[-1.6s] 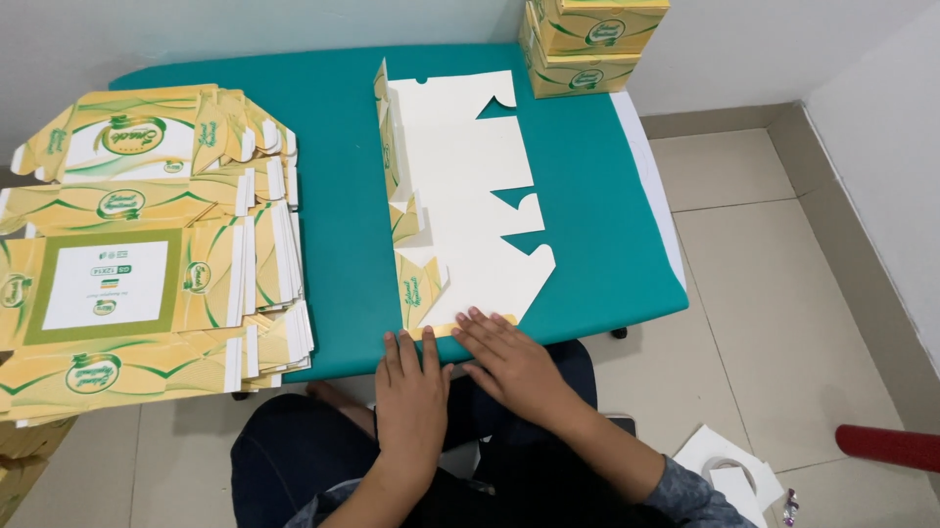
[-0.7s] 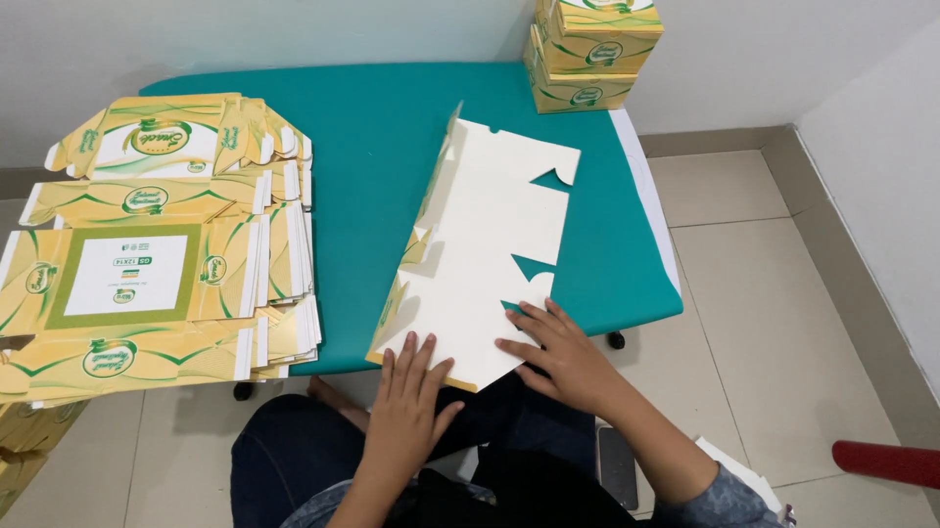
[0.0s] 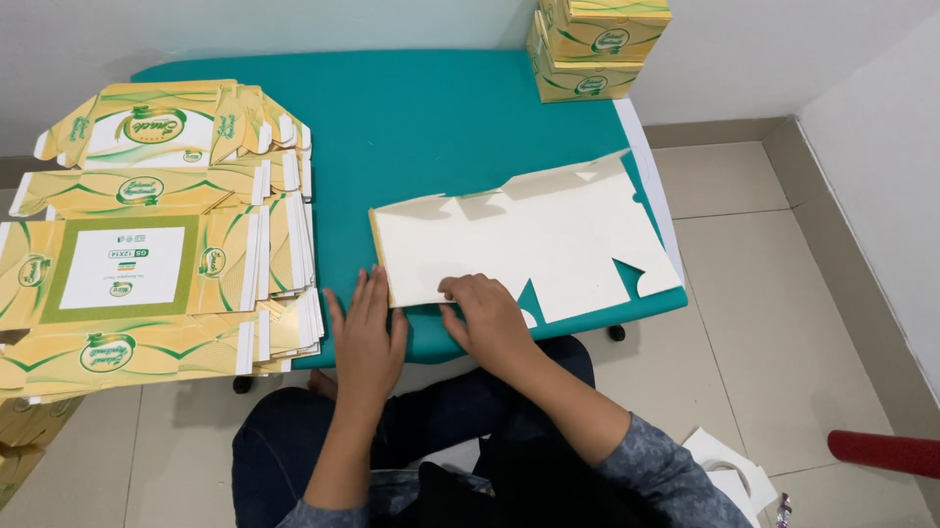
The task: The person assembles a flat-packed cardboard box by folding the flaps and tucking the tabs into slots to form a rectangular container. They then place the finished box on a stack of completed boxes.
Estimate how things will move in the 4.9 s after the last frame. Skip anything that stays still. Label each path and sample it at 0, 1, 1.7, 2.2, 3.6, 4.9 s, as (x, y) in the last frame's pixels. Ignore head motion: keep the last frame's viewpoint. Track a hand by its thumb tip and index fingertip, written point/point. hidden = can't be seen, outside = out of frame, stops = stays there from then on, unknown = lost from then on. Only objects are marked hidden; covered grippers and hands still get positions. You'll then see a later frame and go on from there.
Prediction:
yellow and white cardboard snack box: (521, 243) (514, 235) (510, 230) stops
left hand: (398, 309)/(385, 267) (399, 285)/(389, 279) (410, 315)/(394, 282) (459, 323)/(452, 275) (486, 311)/(478, 269) (547, 325)/(515, 266)
right hand: (445, 307)/(440, 290) (411, 295)/(405, 278) (454, 307)/(447, 281) (449, 315)/(440, 282) (497, 290)/(480, 265) (536, 282)/(511, 246)

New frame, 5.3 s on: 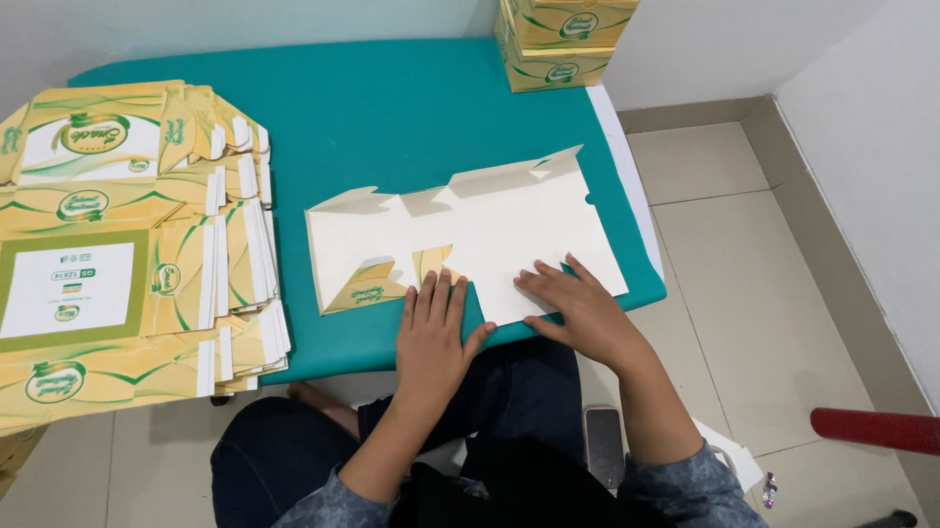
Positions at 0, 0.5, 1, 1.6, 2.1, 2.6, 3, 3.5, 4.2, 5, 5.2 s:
yellow and white cardboard snack box: (463, 239) (458, 237) (457, 235) (454, 237) (457, 235) (454, 237) (453, 236) (456, 239) (454, 239) (417, 192) (416, 185)
left hand: (496, 327)/(462, 280) (512, 336)/(474, 270) (507, 352)/(472, 278) (517, 356)/(474, 274) (513, 358)/(475, 275) (513, 355)/(475, 275) (512, 354)/(475, 274) (551, 266)/(514, 182) (532, 251)/(497, 222) (465, 196)/(470, 182) (476, 206)/(487, 189)
right hand: (523, 322)/(512, 284) (503, 239)/(504, 207) (483, 297)/(464, 267) (540, 285)/(526, 250) (518, 314)/(497, 282) (606, 279)/(595, 254) (585, 245)/(599, 222) (598, 251)/(607, 237) (597, 257)/(604, 255) (524, 190)/(519, 163) (527, 197)/(528, 177)

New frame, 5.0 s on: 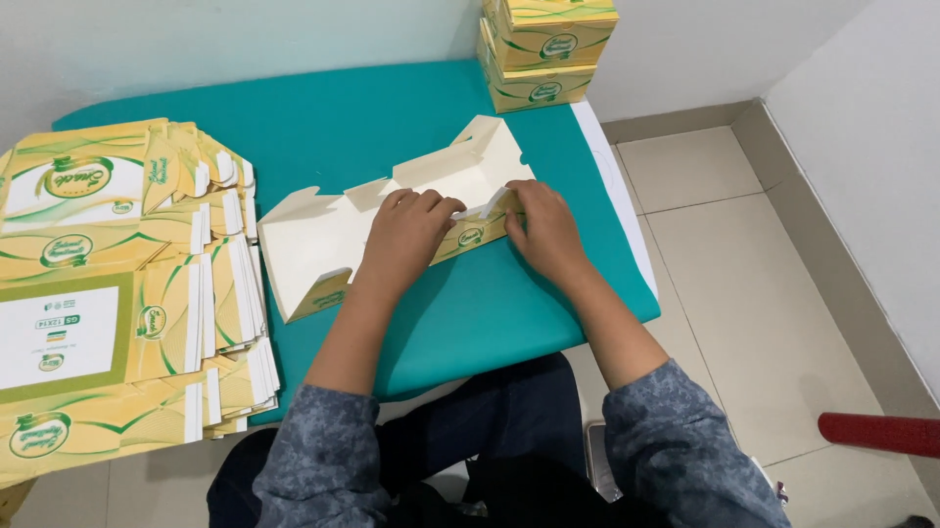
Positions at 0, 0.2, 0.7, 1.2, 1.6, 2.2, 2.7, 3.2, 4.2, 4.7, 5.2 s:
yellow and white cardboard snack box: (404, 220) (402, 214) (412, 213) (409, 214) (407, 214) (411, 217) (412, 216) (416, 204) (416, 193) (412, 172) (409, 165)
left hand: (452, 222)/(457, 208) (464, 232)/(474, 215) (475, 233)/(487, 215) (481, 236)/(479, 222) (480, 231)/(475, 226) (412, 283)/(371, 246) (410, 269)/(402, 262) (459, 236)/(459, 233) (484, 239)/(480, 241) (385, 246)/(383, 221) (466, 266)/(437, 220)
right hand: (512, 213)/(506, 187) (516, 220)/(516, 200) (519, 217)/(524, 209) (502, 225)/(496, 215) (493, 231)/(490, 220) (493, 231)/(492, 218) (492, 234)/(491, 220) (492, 235)/(492, 222) (491, 238)/(492, 227) (543, 208)/(517, 207) (488, 242)/(471, 225)

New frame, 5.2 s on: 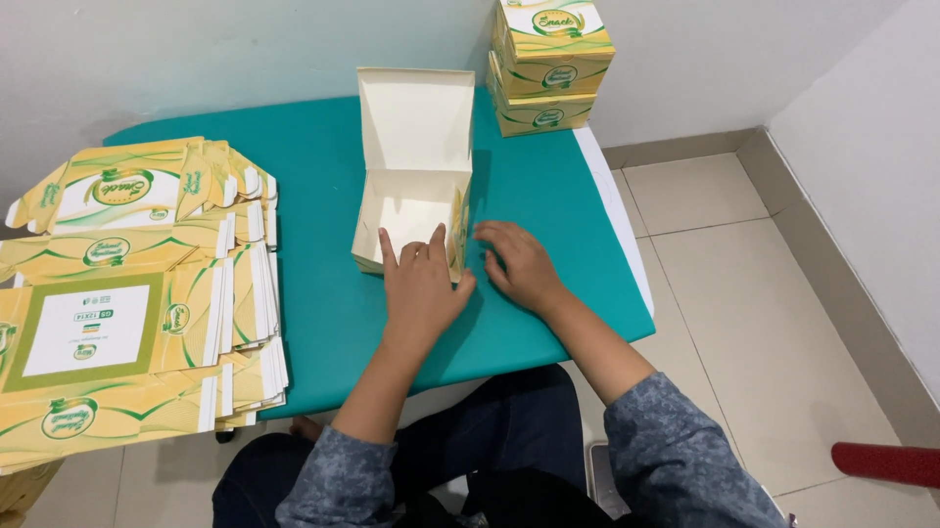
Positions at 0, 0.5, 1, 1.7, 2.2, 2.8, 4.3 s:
yellow and white cardboard snack box: (416, 179) (424, 146) (444, 152) (441, 154) (436, 150) (432, 153) (438, 189)
left hand: (467, 273)/(440, 230) (406, 234)/(401, 214) (413, 228)/(411, 200) (413, 228)/(411, 215) (413, 228)/(411, 215) (398, 223)/(390, 216) (370, 193)/(368, 162)
right hand: (488, 253)/(472, 236) (434, 214)/(430, 199) (466, 203)/(468, 197) (445, 214)/(430, 200) (433, 226)/(419, 205) (434, 227)/(422, 210) (535, 145)/(500, 144)

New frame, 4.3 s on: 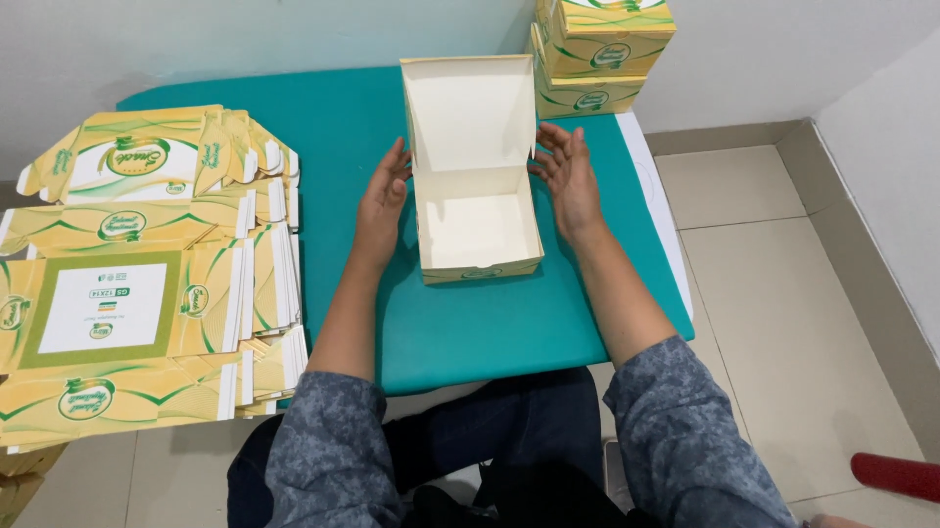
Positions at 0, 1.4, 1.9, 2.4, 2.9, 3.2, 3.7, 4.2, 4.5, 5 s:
yellow and white cardboard snack box: (473, 176) (479, 221) (479, 218) (477, 221) (474, 221) (474, 222) (475, 222) (475, 222) (485, 209) (491, 201)
left hand: (401, 178)/(397, 142) (426, 204)/(414, 159) (418, 206)/(413, 165) (421, 208)/(410, 165) (423, 209)/(409, 167) (423, 209)/(407, 166) (413, 205)/(409, 166) (426, 207)/(410, 165) (433, 203)/(419, 159) (419, 203)/(435, 169)
right hand: (582, 132)/(541, 128) (534, 207)/(538, 168) (537, 206)/(543, 168) (534, 211)/(542, 170) (534, 213)/(542, 172) (534, 213)/(541, 173) (534, 214)/(542, 174) (536, 214)/(541, 175) (543, 207)/(559, 159) (544, 215)/(555, 166)

